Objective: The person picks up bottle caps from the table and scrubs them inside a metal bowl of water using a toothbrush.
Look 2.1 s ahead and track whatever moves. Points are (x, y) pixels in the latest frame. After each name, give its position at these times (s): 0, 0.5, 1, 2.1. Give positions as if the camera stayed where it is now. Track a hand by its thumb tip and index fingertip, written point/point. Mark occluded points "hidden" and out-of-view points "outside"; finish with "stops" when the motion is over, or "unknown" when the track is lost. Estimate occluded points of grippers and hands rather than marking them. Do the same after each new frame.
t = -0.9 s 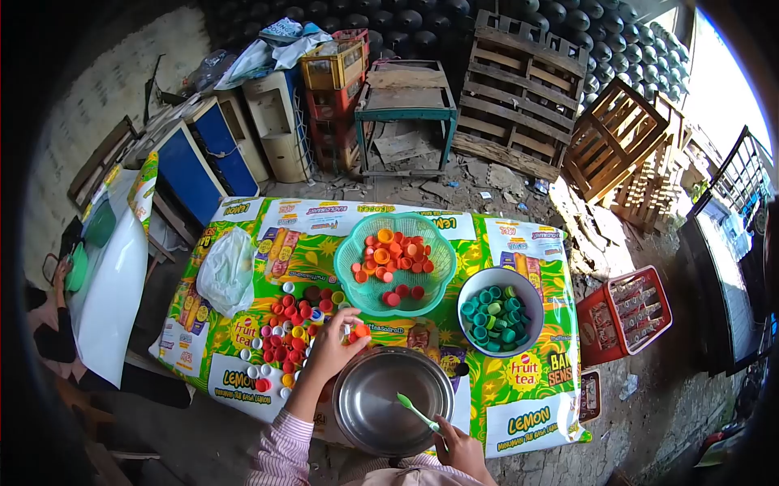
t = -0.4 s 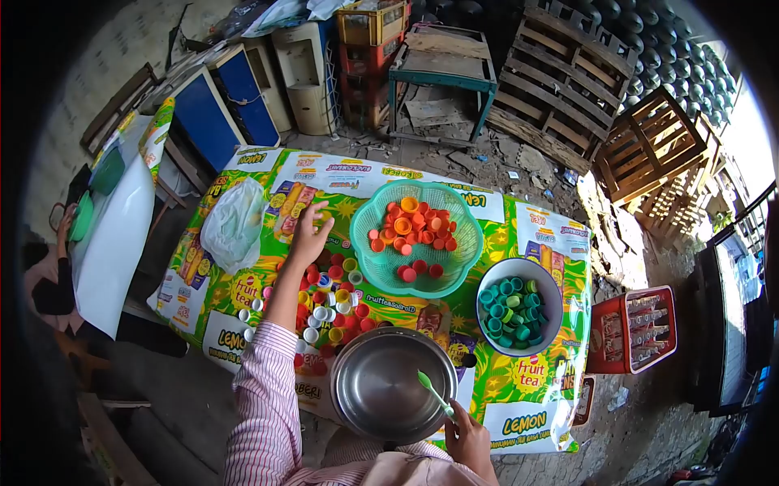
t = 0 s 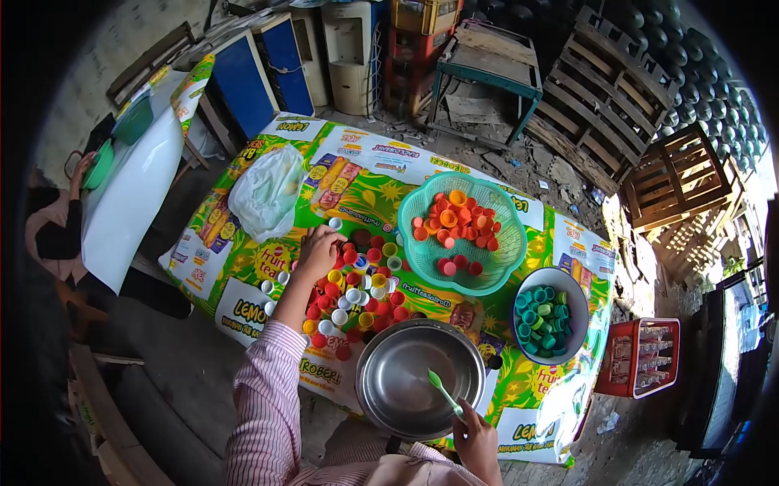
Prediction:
green toothbrush: (446, 394) (441, 391) (433, 386) (460, 384)
left hand: (336, 249)/(342, 240) (344, 260)/(345, 254) (347, 259)/(345, 256) (408, 385)/(412, 370)
right hand: (458, 421)/(461, 403) (451, 424)/(455, 402) (437, 415)/(444, 397) (464, 415)/(470, 396)

